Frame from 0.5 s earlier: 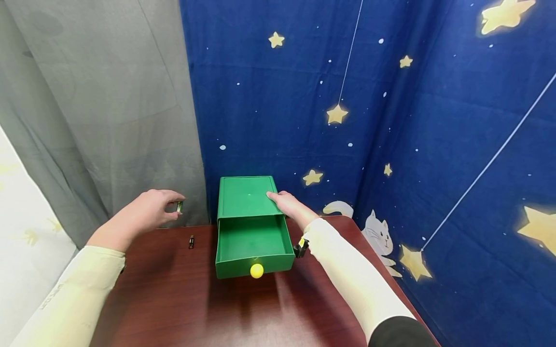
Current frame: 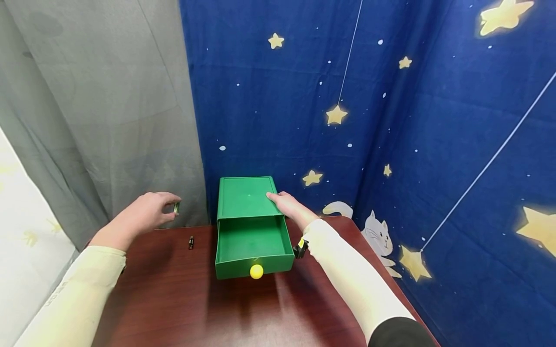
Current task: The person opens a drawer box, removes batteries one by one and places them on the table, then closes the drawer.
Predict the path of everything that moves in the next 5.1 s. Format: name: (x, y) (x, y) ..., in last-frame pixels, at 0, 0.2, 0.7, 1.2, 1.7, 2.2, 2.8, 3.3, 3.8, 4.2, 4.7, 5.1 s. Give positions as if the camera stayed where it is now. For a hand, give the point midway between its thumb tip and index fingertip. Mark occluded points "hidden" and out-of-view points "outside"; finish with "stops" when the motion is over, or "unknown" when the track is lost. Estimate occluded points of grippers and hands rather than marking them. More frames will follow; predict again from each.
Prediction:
green battery: (176, 207) (176, 208) (176, 209) (178, 211) (179, 224) (181, 230) (183, 238) (185, 240) stops
left hand: (172, 209) (172, 210) (173, 211) (174, 212) (174, 225) (177, 232) (179, 239) (181, 242) (181, 242) (181, 242) (182, 233) (188, 245)

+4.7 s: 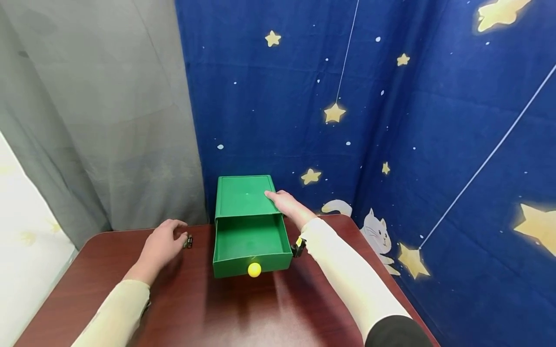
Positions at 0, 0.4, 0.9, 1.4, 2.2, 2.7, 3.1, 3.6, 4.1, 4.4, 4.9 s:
green drawer with yellow knob: (253, 264) (253, 264) (253, 264) (254, 263) (252, 253) (251, 241) (250, 230) (249, 224) stops
left hand: (180, 231) (185, 244) (216, 265) (254, 273) (251, 261) (251, 247) (250, 236) (249, 228) (249, 227) (249, 228) (239, 249)

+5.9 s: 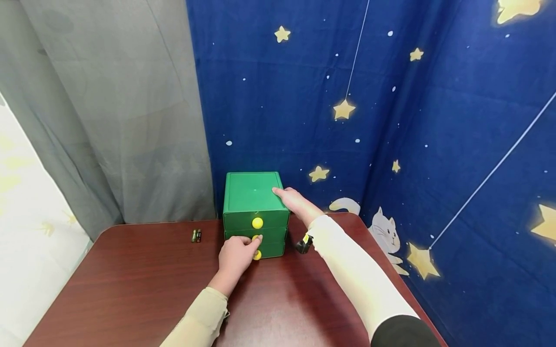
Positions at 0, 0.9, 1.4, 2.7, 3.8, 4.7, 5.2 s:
green drawer with yellow knob: (258, 236) (257, 245) (259, 250) (260, 260) (261, 268) (261, 276) (262, 279)
left hand: (255, 244) (255, 254) (256, 259) (257, 273) (257, 284) (259, 292) (259, 296)

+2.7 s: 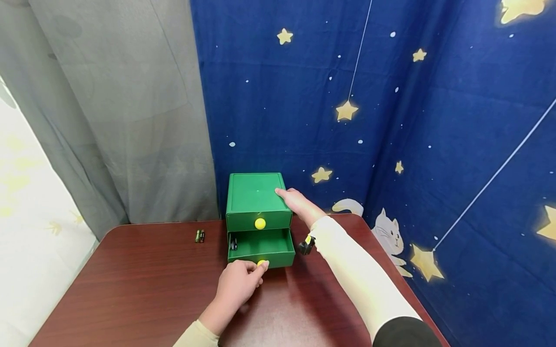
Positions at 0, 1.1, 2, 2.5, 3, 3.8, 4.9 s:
green drawer with yellow knob: (261, 260) (263, 268) (263, 277) stops
left hand: (260, 273) (259, 284) (261, 292) (262, 296) (253, 277) (238, 259) (237, 256)

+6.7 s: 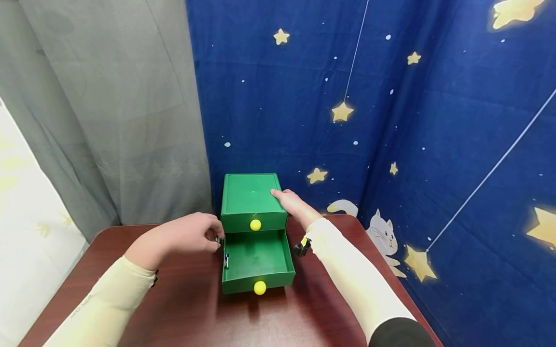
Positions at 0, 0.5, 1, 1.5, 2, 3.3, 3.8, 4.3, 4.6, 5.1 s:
dark blue battery: (217, 239) (190, 228) (176, 220) (175, 219) (180, 223) (187, 235) stops
left hand: (213, 244) (188, 232) (172, 225) (171, 221) (175, 225) (181, 237) (180, 238) (177, 234) (176, 224) (189, 237)

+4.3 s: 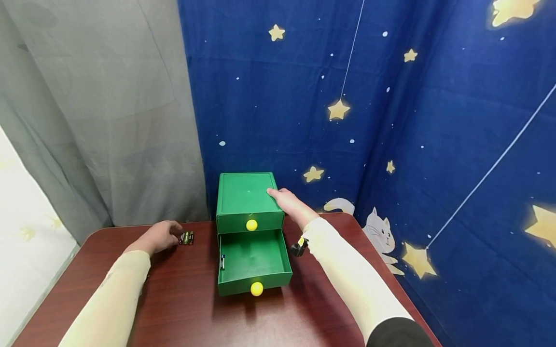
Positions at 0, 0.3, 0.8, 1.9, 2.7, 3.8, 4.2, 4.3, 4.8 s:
black and silver battery: (222, 262) (222, 262) (222, 262) hidden hidden hidden hidden hidden (229, 245)
left hand: (172, 235) (170, 226) (183, 240) (228, 256) (224, 263) (227, 263) (231, 266) (232, 264) (223, 250)

